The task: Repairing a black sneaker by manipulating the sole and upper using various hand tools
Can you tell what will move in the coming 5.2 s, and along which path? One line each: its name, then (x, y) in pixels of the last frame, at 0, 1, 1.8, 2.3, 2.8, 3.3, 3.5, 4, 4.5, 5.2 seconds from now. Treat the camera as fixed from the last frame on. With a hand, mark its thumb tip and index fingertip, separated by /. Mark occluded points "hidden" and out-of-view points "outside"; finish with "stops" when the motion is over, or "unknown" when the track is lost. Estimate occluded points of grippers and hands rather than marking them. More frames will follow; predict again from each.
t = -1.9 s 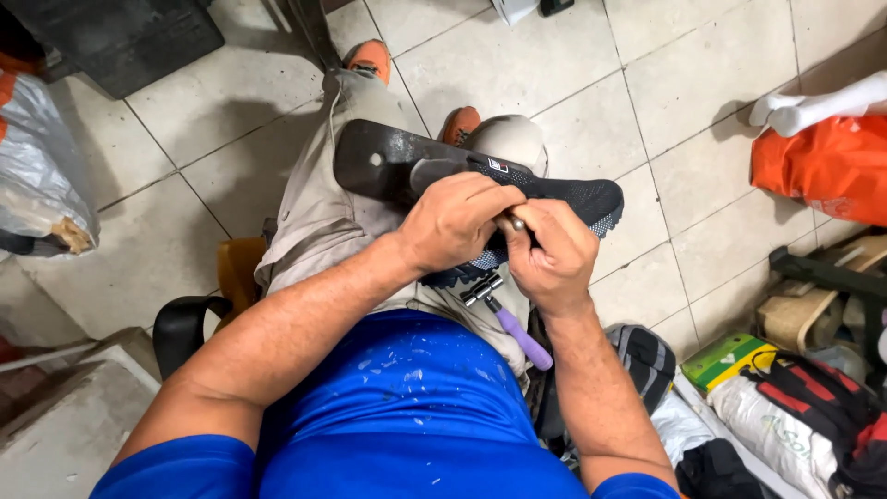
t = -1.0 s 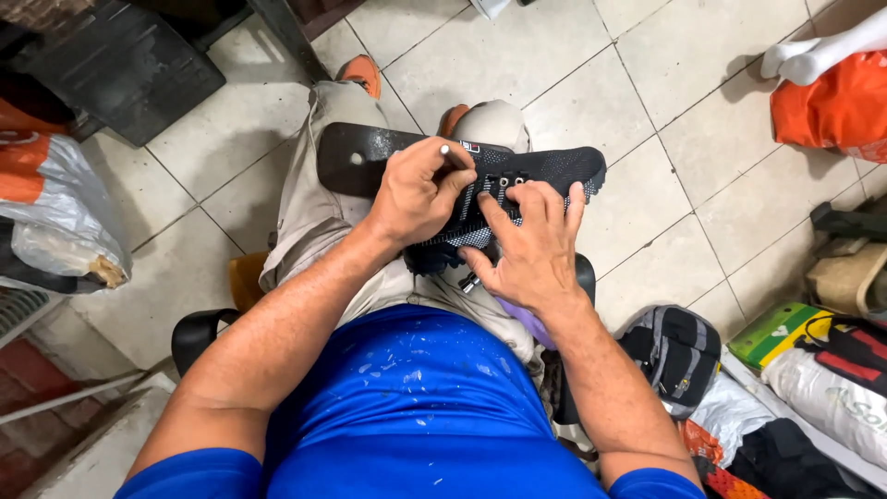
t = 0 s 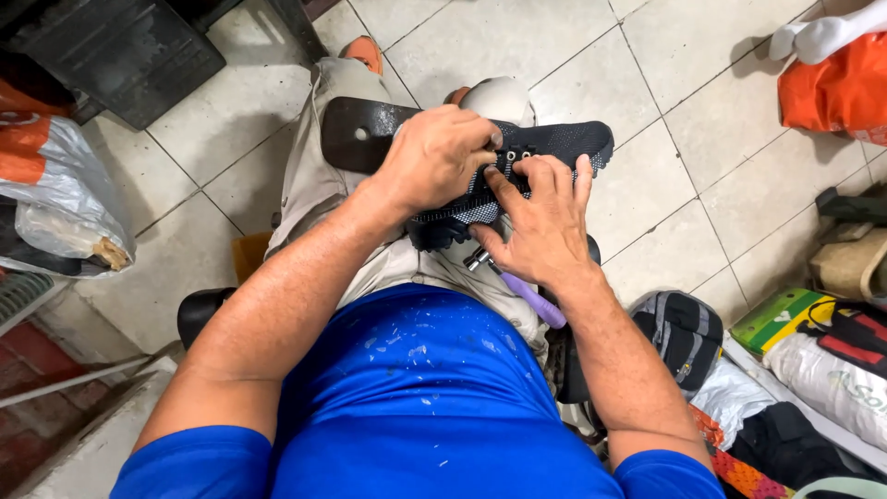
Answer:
purple-handled hammer: (516, 284) (635, 258) (594, 174) (558, 173) (558, 182) (553, 191) (567, 183) (552, 181) (559, 206) (532, 204)
metal punch rod: (491, 146) (503, 147) (500, 156) (501, 153) (503, 151) (504, 149) (505, 148) (504, 147) (503, 146) (455, 107)
left hand: (500, 156)/(483, 149) (498, 155)/(496, 148) (501, 157)/(489, 151) (502, 156)/(491, 149) (503, 154)/(490, 150) (502, 156)/(491, 147) (503, 153)/(494, 143) (499, 153)/(492, 146) (502, 154)/(492, 142) (483, 115)/(474, 112)
right hand: (467, 229)/(490, 174) (614, 275)/(600, 250) (602, 197)/(594, 189) (572, 201)/(569, 183) (576, 219)/(574, 195) (559, 217)/(551, 182) (576, 212)/(573, 175) (582, 233)/(582, 201) (562, 237)/(564, 198) (534, 227)/(529, 186)

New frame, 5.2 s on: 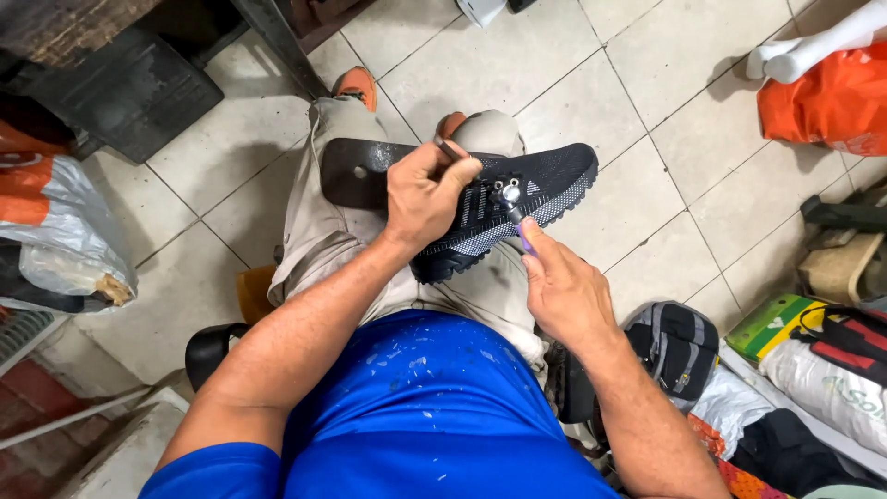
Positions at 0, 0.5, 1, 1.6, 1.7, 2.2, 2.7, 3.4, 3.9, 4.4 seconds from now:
black knit sneaker: (496, 205) (493, 206) (491, 207) (494, 202) (497, 203) (500, 202) (502, 199) (505, 198) (507, 201) (523, 195)
purple-handled hammer: (524, 233) (522, 232) (520, 234) (557, 245) (548, 275) (505, 306) stops
metal punch rod: (448, 150) (449, 172) (469, 181) (481, 191) (476, 197) (436, 177) (434, 177) (441, 171) (438, 173) (457, 164)
left hand: (474, 156)/(465, 153) (471, 185)/(474, 175) (478, 183)/(480, 184) (479, 190)/(481, 189) (477, 188)/(478, 187) (463, 183)/(463, 186) (467, 180)/(453, 187) (474, 176)/(462, 181) (471, 178)/(459, 184) (479, 168)/(475, 172)
right hand: (527, 257)/(521, 219) (527, 256)/(520, 218) (527, 257)/(520, 220) (558, 280)/(561, 249) (554, 304)/(559, 278) (582, 264)/(580, 261) (534, 223)/(531, 222) (534, 223)/(530, 223) (535, 218)/(529, 219) (528, 231)/(532, 230)

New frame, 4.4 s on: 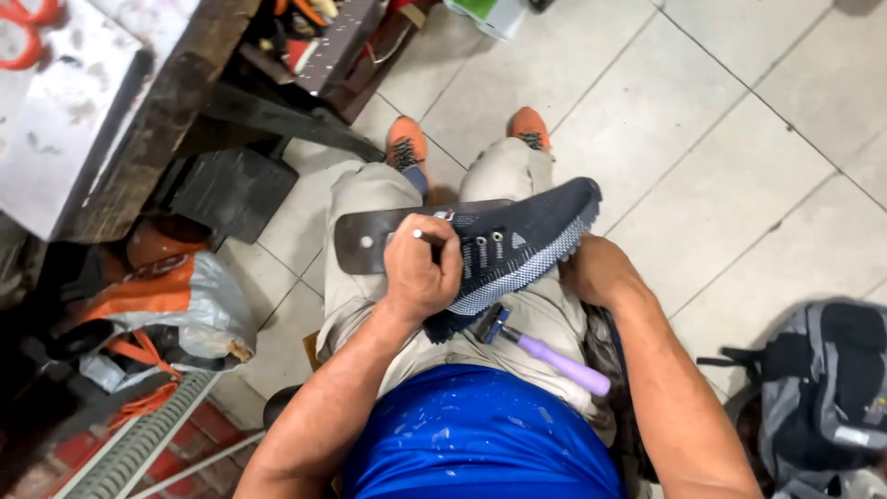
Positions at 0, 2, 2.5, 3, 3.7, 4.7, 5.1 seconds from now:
black knit sneaker: (504, 254) hidden (500, 234) (509, 231) (506, 235) stops
metal punch rod: (427, 237) hidden (423, 230) (427, 227) (429, 231) (442, 222) (434, 222)
right hand: (559, 267)/(570, 262) (763, 168)/(695, 145) (595, 230)/(595, 222) (589, 239)/(593, 232) (591, 228)/(598, 224) (629, 236)/(605, 230) (584, 226)/(580, 203)

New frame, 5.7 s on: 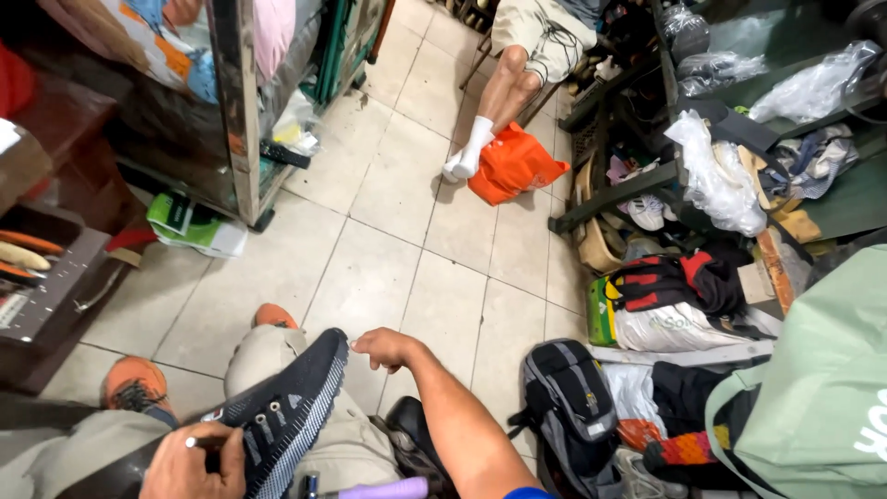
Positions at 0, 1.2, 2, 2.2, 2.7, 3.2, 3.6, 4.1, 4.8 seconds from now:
black knit sneaker: (283, 410) (254, 439) (247, 421) (246, 421) (244, 427) (240, 429) (265, 446) (273, 439) (287, 436)
metal punch rod: (204, 442) outside outside outside outside hidden hidden hidden hidden
left hand: (236, 425)/(229, 431) (226, 447)/(214, 444) (218, 454)/(205, 444) (218, 453)/(205, 442) (212, 455)/(201, 444) (201, 470)/(200, 440) (221, 478)/(195, 467) (212, 486)/(192, 456) (256, 459)/(221, 419)
right hand: (355, 340)/(358, 345) outside outside outside outside unknown

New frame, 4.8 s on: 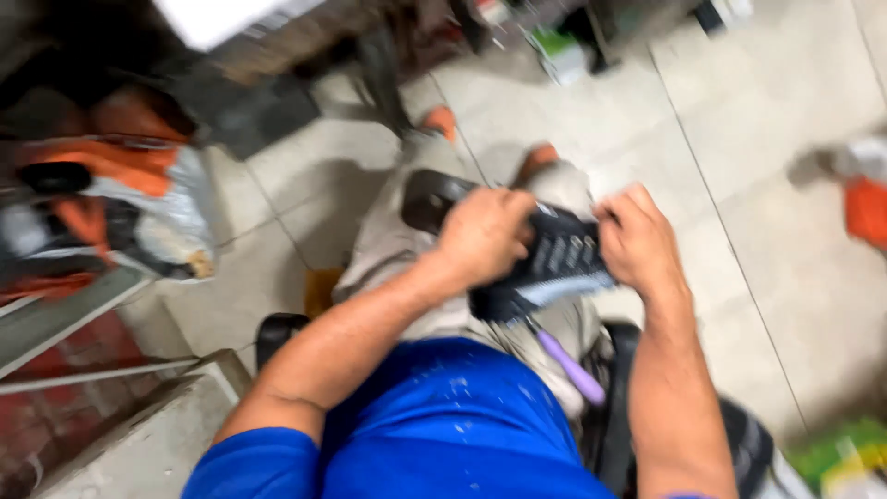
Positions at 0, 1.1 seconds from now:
black knit sneaker: (552, 261) (519, 246)
left hand: (521, 254)/(527, 205) (429, 131)/(417, 129)

